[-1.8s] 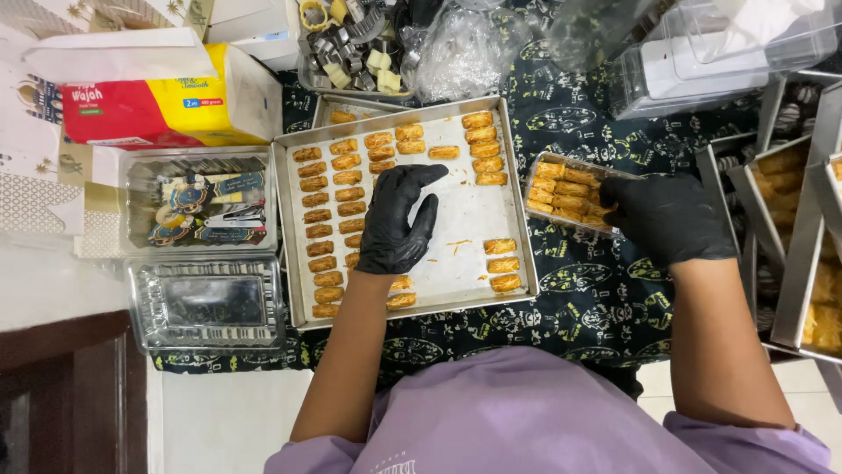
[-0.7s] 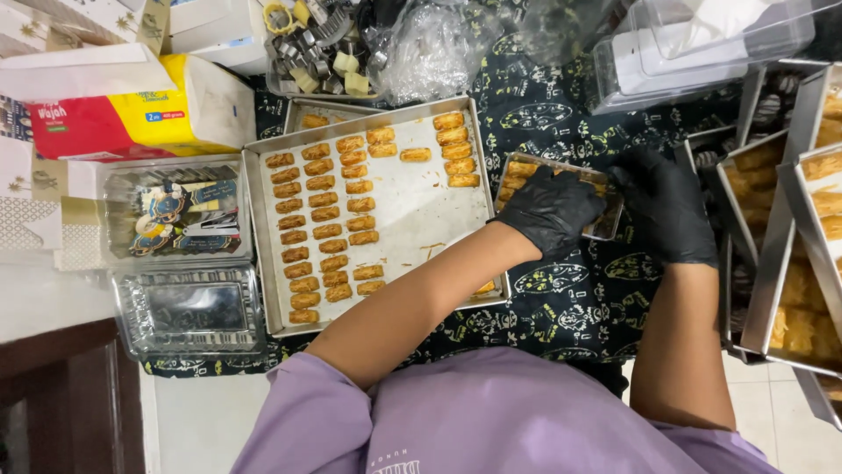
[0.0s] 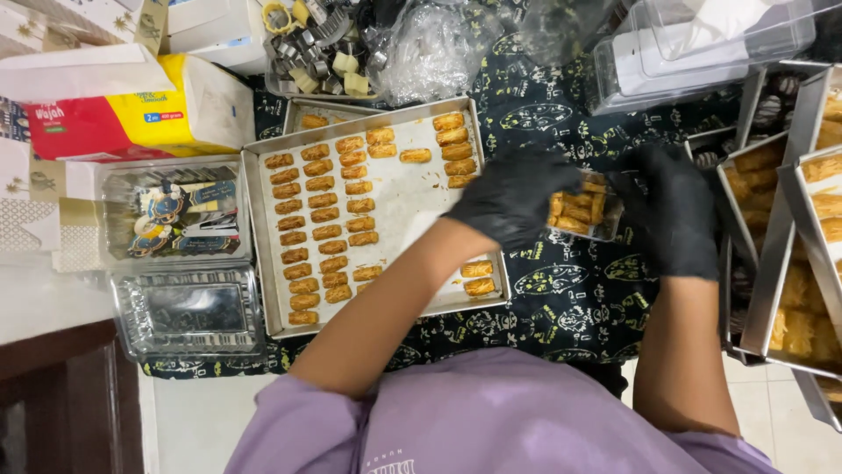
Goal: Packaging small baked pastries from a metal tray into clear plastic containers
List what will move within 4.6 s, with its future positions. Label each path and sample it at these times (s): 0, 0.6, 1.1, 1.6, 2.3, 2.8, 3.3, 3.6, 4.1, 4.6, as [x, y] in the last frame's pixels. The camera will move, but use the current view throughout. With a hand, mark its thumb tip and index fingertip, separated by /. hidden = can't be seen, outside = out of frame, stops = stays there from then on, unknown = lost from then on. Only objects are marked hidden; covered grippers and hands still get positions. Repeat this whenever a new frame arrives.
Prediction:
golden baked pastry roll: [366, 273] [366, 273] [366, 273] [366, 273] [362, 274] [359, 270] [359, 267] [445, 246] hidden hidden
left hand: [544, 214]/[580, 187] [402, 222]/[435, 197] [365, 206]/[389, 182] [266, 195]/[266, 180] [277, 194]/[282, 189] [282, 194]/[285, 191] [280, 193]/[286, 193] [279, 192]/[286, 191] [292, 206]/[289, 183] [293, 188]/[295, 182]
right hand: [617, 175]/[626, 161] [599, 190]/[606, 169] [521, 202]/[524, 169] [385, 275]/[389, 261] [363, 277]/[376, 262] [364, 270]/[370, 257] [360, 269]/[376, 257] [465, 256]/[457, 233] [594, 218]/[600, 198] [589, 221]/[596, 197]

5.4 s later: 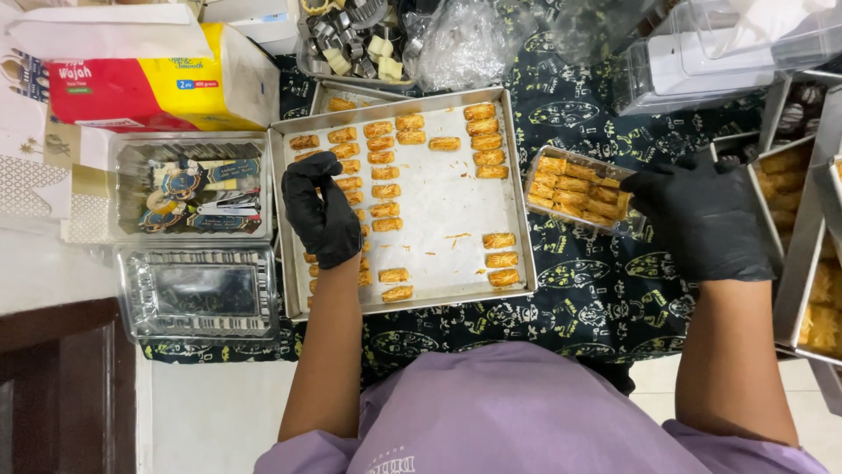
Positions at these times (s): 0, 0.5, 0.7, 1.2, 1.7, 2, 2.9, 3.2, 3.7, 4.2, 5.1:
golden baked pastry roll: [393, 275] [393, 275] [393, 275] [393, 275] [393, 275] [393, 275] hidden hidden [395, 262] [401, 256] hidden
left hand: [322, 186]/[330, 161] [323, 183]/[332, 163] [322, 184]/[331, 163] [307, 171]/[304, 163] [299, 181]/[288, 164] [298, 179]/[289, 163] [290, 176]/[271, 160] [293, 176]/[272, 159] [293, 182]/[269, 163] [295, 178]/[262, 165] [291, 179]/[285, 165]
right hand: [633, 210]/[624, 193] [615, 217]/[612, 197] [620, 220]/[613, 196] [430, 231]/[431, 221] [390, 230]/[394, 213] [390, 233]/[396, 216] [377, 275]/[389, 271] [384, 264]/[393, 258] [408, 260]/[408, 253] [417, 257]/[418, 253] [624, 201]/[622, 174]

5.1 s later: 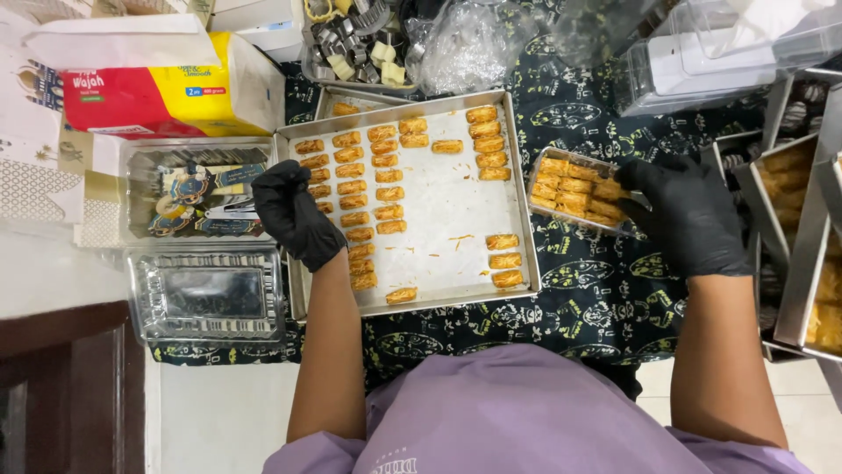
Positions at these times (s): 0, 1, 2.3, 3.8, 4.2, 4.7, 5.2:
golden baked pastry roll: [446, 146] [446, 146] [434, 160] [606, 190] stops
left hand: [296, 185]/[291, 171] [287, 189]/[279, 170] [274, 200]/[263, 183] [285, 195]/[276, 182] stops
right hand: [626, 203]/[624, 176] [462, 241]/[451, 221] [441, 175]/[431, 142] [613, 203]/[611, 174] [615, 204]/[607, 171] [619, 206]/[609, 176] [623, 203]/[613, 176]

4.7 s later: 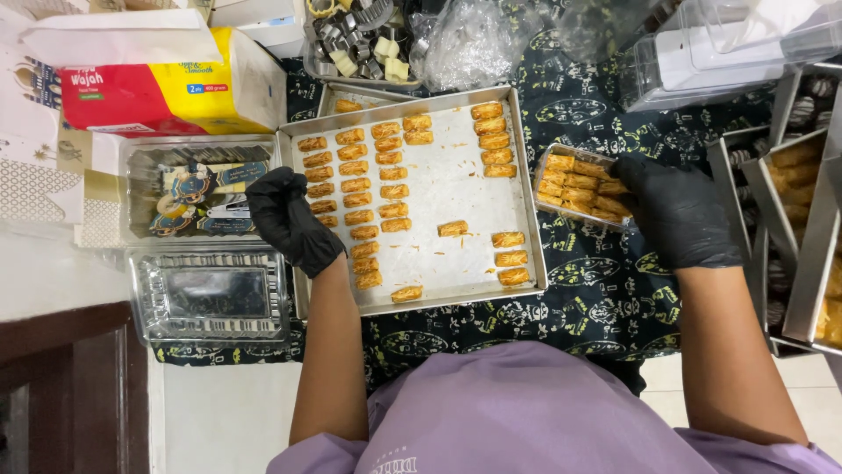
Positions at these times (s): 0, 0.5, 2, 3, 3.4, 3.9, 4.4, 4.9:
golden baked pastry roll: [393, 191] [393, 191] [393, 191] [393, 191] [393, 193] [394, 192] [426, 184] [623, 167]
left hand: [293, 191]/[284, 178] [293, 192]/[285, 177] [294, 190]/[289, 177] [264, 210]/[256, 193] [258, 208]/[251, 190] [252, 205]/[247, 183] [260, 203]/[249, 182] [267, 201]/[264, 188]
right hand: [625, 201]/[616, 171] [630, 199]/[619, 171] [637, 209]/[618, 175] [403, 196]/[407, 182] [402, 202]/[405, 185] [401, 198]/[411, 189] [434, 200]/[436, 182] [630, 184]/[641, 169]

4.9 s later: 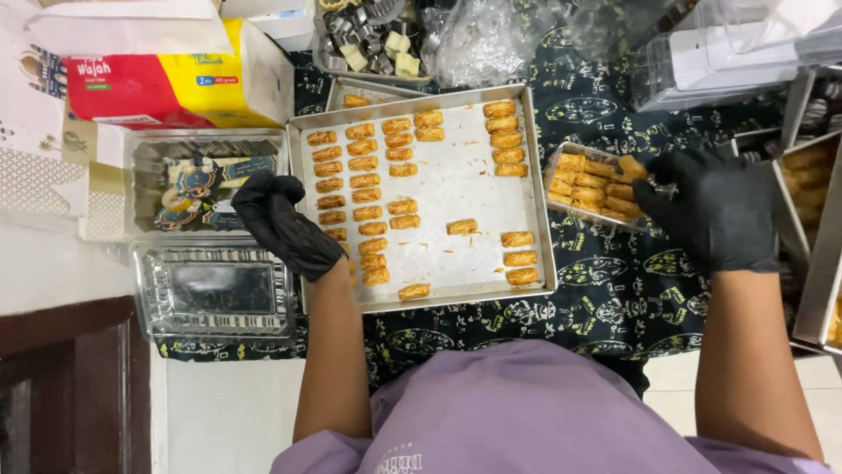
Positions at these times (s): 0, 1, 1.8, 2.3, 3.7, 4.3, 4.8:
left hand: [276, 197]/[273, 184] [285, 192]/[279, 181] [289, 193]/[281, 181] [289, 193]/[281, 180] [287, 183]/[294, 166] [287, 192]/[280, 180] [227, 193]/[205, 188]
right hand: [639, 185]/[651, 170] [628, 190]/[643, 171] [639, 190]/[650, 177] [646, 186]/[654, 175] [539, 188]/[536, 170] [399, 228]/[400, 218] [380, 269]/[377, 258]

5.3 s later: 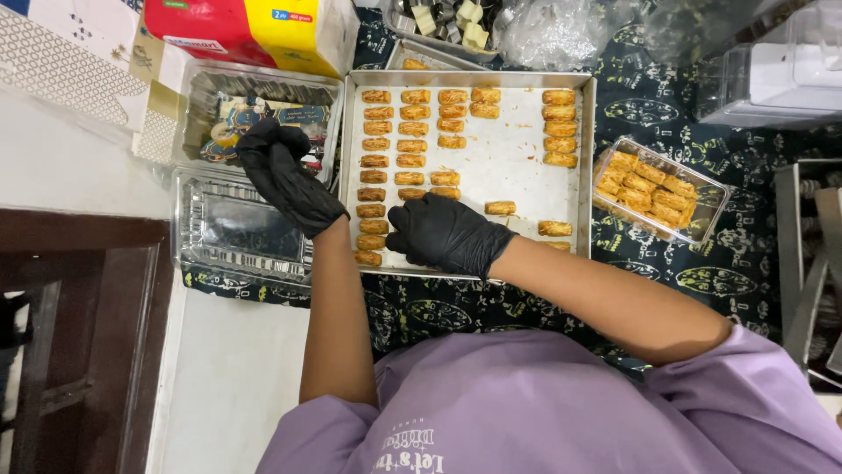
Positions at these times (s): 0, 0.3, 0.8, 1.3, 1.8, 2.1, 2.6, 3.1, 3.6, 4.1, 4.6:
golden baked pastry roll: [423, 240] [433, 237] [451, 232] [653, 189] [672, 190] [681, 191] [677, 204] stops
left hand: [276, 156]/[259, 146] [289, 185]/[277, 177] [279, 168]/[268, 157] [315, 150]/[310, 139] [324, 144]/[320, 138] [318, 145]/[313, 135] stops
right hand: [397, 249]/[406, 230] [440, 246]/[445, 231] [456, 238]/[462, 223] [606, 191]/[618, 157] [612, 213]/[615, 171] [674, 205]/[678, 174] [692, 233]/[692, 215] [698, 240]/[686, 216] [686, 227]/[678, 199] [672, 226]/[677, 199] [686, 224]/[692, 194]

